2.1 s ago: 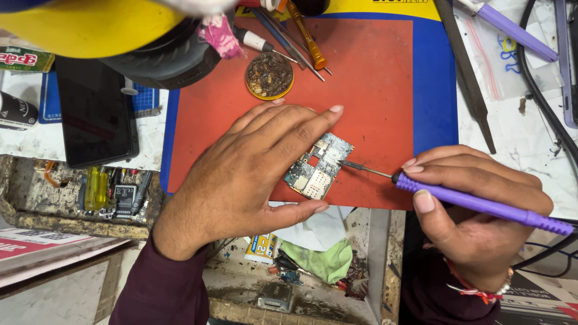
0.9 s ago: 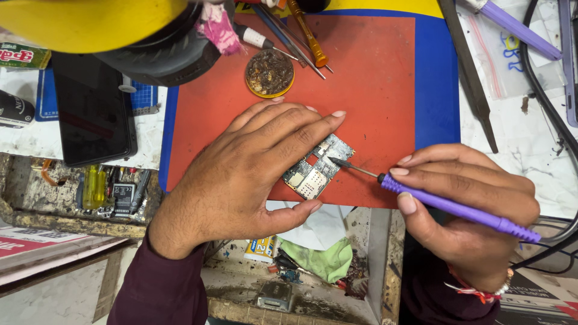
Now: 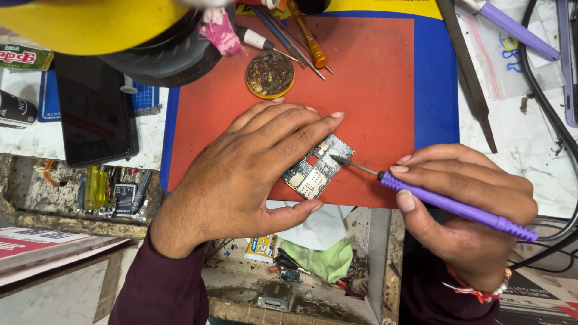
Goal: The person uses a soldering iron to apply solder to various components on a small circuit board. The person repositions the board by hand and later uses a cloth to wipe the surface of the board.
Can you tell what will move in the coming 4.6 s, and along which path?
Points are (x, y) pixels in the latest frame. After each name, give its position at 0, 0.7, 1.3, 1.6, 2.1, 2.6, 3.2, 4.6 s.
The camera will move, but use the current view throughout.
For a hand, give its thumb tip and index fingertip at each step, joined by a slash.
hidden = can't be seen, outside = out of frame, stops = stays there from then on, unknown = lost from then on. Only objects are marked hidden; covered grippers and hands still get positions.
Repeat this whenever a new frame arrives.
purple soldering iron: (434, 198) (434, 197) (435, 207) (431, 208) (425, 194) (440, 197) (423, 182) (414, 174)
small circuit board: (318, 167) (319, 165) (318, 170) (315, 174) (315, 168) (317, 157) (316, 150) (317, 165)
left hand: (317, 209)/(338, 116) (317, 207)/(340, 115) (316, 215)/(334, 120) (308, 225)/(328, 134) (309, 224)/(329, 134) (296, 207)/(338, 133) (279, 192)/(339, 130) (286, 202)/(293, 160)
right hand: (395, 185)/(402, 163) (395, 184)/(401, 163) (398, 194)/(402, 171) (397, 197)/(397, 175) (401, 193)/(399, 171) (424, 201)/(410, 181) (413, 192)/(398, 167) (403, 174)/(394, 155)

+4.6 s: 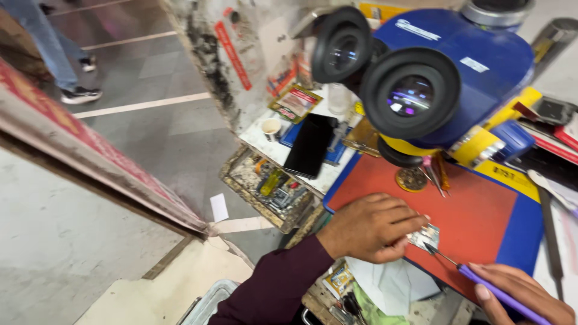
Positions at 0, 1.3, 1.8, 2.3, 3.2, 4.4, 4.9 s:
white wiping cloth: (379, 284) (379, 284) (379, 284) (379, 284) (379, 284) (386, 273) (369, 274)
left hand: (401, 241)/(425, 219) outside outside/(435, 309) (384, 258)/(398, 228) (372, 250)/(410, 235) (359, 262)/(379, 258) (343, 283)/(354, 272)

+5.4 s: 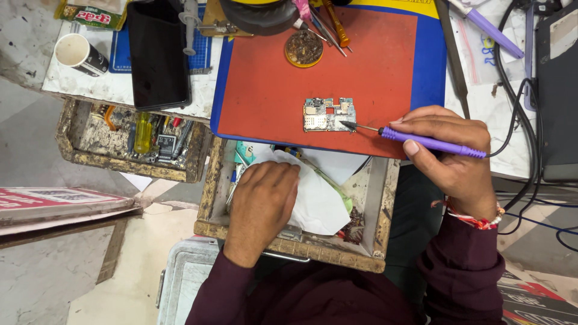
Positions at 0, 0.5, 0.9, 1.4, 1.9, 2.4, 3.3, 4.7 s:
white wiping cloth: (312, 200) (313, 194) (311, 191) (311, 183) (309, 173) (312, 163) (313, 184) (308, 177)
left hand: (293, 181)/(295, 167) (293, 179)/(293, 165) (310, 194)/(299, 179) (293, 186)/(296, 178) (313, 195)/(282, 184) (302, 180)/(306, 170) (293, 197)/(287, 193) (288, 173)/(290, 167)

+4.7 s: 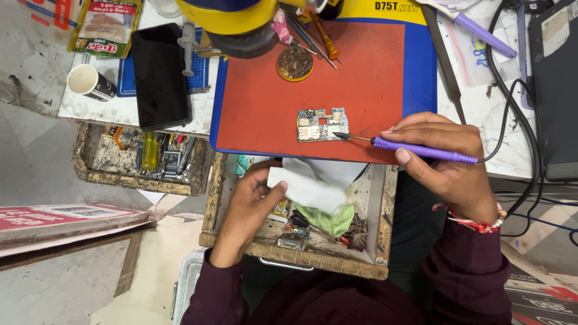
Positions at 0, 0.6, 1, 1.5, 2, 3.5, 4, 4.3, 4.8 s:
white wiping cloth: (307, 187) (287, 200) (290, 237) (287, 230) (296, 241) (300, 195) (314, 196) (313, 194) (312, 200)
left hand: (287, 184)/(289, 178) (296, 203)/(278, 193) (281, 252)/(277, 240) (286, 234)/(284, 207) (299, 256)/(293, 232) (292, 211)/(304, 197) (296, 203)/(311, 189) (300, 204)/(314, 187) (303, 203)/(316, 195)

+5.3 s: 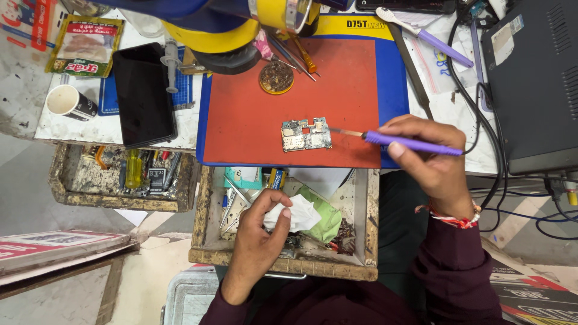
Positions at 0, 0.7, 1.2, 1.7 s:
purple soldering iron: (397, 142) (431, 102) (406, 103) (405, 95)
right hand: (391, 146)/(385, 131) (466, 140)/(449, 113) (422, 128)/(425, 116) (413, 116)/(422, 113)

